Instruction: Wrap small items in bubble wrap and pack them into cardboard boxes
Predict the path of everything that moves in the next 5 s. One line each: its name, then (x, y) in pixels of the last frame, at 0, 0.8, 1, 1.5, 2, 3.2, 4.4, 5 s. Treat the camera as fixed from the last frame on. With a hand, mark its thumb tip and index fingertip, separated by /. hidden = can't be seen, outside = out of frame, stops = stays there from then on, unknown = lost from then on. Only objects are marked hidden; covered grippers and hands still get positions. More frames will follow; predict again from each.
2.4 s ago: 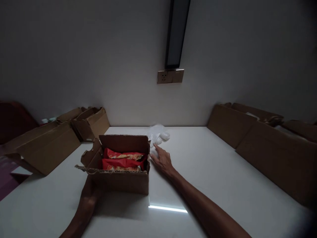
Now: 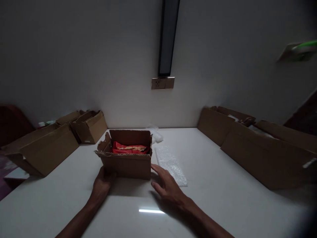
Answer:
cardboard box with red snack bags: (126, 155) (132, 153) (132, 153) (132, 153) (132, 152) (132, 156) stops
bubble wrap sheet: hidden hidden hidden hidden hidden hidden (159, 205) (162, 217)
left hand: (116, 171)/(110, 165) (117, 172)/(113, 163) (116, 172)/(114, 164) (115, 173)/(113, 163) (116, 173)/(112, 162) (110, 175)/(108, 169) (110, 182)/(109, 166) (145, 232)/(150, 217)
right hand: (154, 183)/(150, 165) (177, 160)/(173, 164) (178, 158)/(174, 163) (177, 168)/(176, 167) (160, 180)/(157, 162) unknown

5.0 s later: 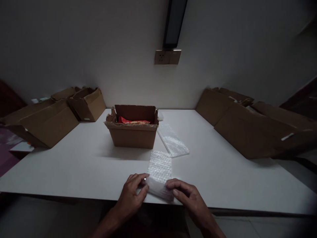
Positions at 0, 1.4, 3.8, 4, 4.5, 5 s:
bubble wrap sheet: (160, 175) (156, 177) (186, 143) (158, 115) (129, 128) (130, 127)
left hand: (145, 185)/(150, 176) (148, 185)/(152, 174) (121, 134)/(127, 129) (121, 136)/(127, 131) (122, 136)/(127, 132) (119, 135)/(119, 126)
right hand: (171, 188)/(167, 187) (165, 190)/(159, 183) (188, 147)/(186, 143) (160, 119)/(158, 117) (134, 127)/(134, 131) (133, 126)/(133, 126)

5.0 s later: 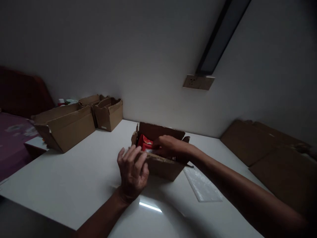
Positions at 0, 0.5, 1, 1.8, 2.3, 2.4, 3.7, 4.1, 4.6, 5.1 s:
cardboard box with red snack bags: (159, 155) (158, 153) (175, 164) (149, 181) (225, 170) (238, 176) (234, 143) (232, 141) stops
bubble wrap sheet: (203, 185) (203, 185) (203, 185) (203, 185) (203, 185) (203, 185) (203, 185) (203, 185) (189, 175) (165, 165)
bubble wrap sheet: (151, 151) (158, 152) (179, 168) (150, 185) hidden hidden hidden hidden hidden hidden
left hand: (143, 162)/(147, 154) (140, 155)/(135, 145) (159, 174)/(150, 157) (130, 193)/(122, 180) (204, 159)/(194, 144) (216, 165)/(202, 148) (197, 203)/(208, 201) (199, 205)/(209, 205) (189, 201)/(193, 192) (128, 130)/(129, 121)
right hand: (156, 151)/(154, 150) (184, 173)/(184, 161) (212, 200)/(207, 182) (175, 213)/(185, 167) (255, 202)/(296, 185) (268, 206)/(316, 197) (232, 160)/(242, 162) (220, 169)/(218, 171) (193, 178)/(190, 170) (171, 165)/(170, 158)

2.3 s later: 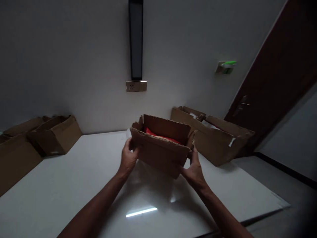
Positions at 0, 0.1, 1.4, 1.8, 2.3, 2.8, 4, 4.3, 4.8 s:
cardboard box with red snack bags: (161, 147) (171, 147) (175, 124) stops
cardboard box with red and white packets: (57, 136) (57, 136) (57, 136) (57, 136) (57, 136) (57, 136) (73, 173) (75, 172) (72, 176)
bubble wrap sheet: (152, 163) (152, 163) (152, 163) (152, 163) (140, 162) (123, 162) (126, 161) (126, 162) (128, 157)
left hand: (141, 144)/(136, 136) (152, 146)/(145, 136) (151, 181)/(157, 175) (152, 182)/(157, 178) (144, 183)/(146, 173) (79, 143)/(80, 134) (34, 198)/(42, 191) (39, 212)/(49, 207) (19, 224)/(26, 220)
right hand: (172, 161)/(189, 140) (182, 160)/(200, 143) (174, 137)/(180, 136) (167, 147)/(167, 149) (148, 163)/(147, 158) (131, 160)/(130, 155) (135, 152)/(135, 152) (133, 157)/(132, 157) (137, 152)/(137, 154)

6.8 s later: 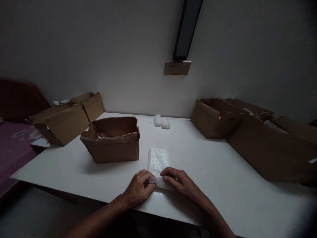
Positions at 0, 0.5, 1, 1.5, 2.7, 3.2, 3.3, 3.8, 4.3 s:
bubble wrap sheet: (159, 168) (159, 168) (159, 180) (158, 173) (159, 160) (118, 123) (118, 128) (120, 133) (122, 132)
left hand: (152, 184)/(156, 183) (151, 177)/(155, 166) (149, 190)/(155, 183) (148, 179)/(144, 163) (106, 146)/(106, 134) (100, 150)/(107, 148) (100, 150)/(107, 148) (96, 147)/(92, 135) (101, 146)/(96, 140)
right hand: (165, 177)/(161, 179) (168, 183)/(165, 172) (164, 190)/(159, 184) (165, 181)/(160, 174) (155, 162)/(154, 157) (118, 124)/(120, 124) (121, 128)/(122, 128) (122, 127)/(117, 127) (134, 148)/(136, 138)

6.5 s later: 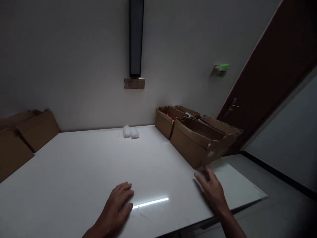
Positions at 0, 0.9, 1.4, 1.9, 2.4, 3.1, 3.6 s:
cardboard box with white and purple packs: (12, 155) (12, 155) outside (76, 164) (91, 161) (117, 148) (111, 149)
left hand: (128, 203)/(134, 194) (29, 168)/(36, 159) outside (39, 176)/(46, 173) (59, 196)/(45, 186) (98, 167)/(94, 160) (96, 167)/(91, 162)
right hand: (197, 171)/(201, 165) (107, 183)/(105, 172) (109, 183)/(104, 175) (116, 174)/(116, 160) (115, 179)/(116, 159) (129, 160)/(131, 150) (139, 152)/(136, 144)

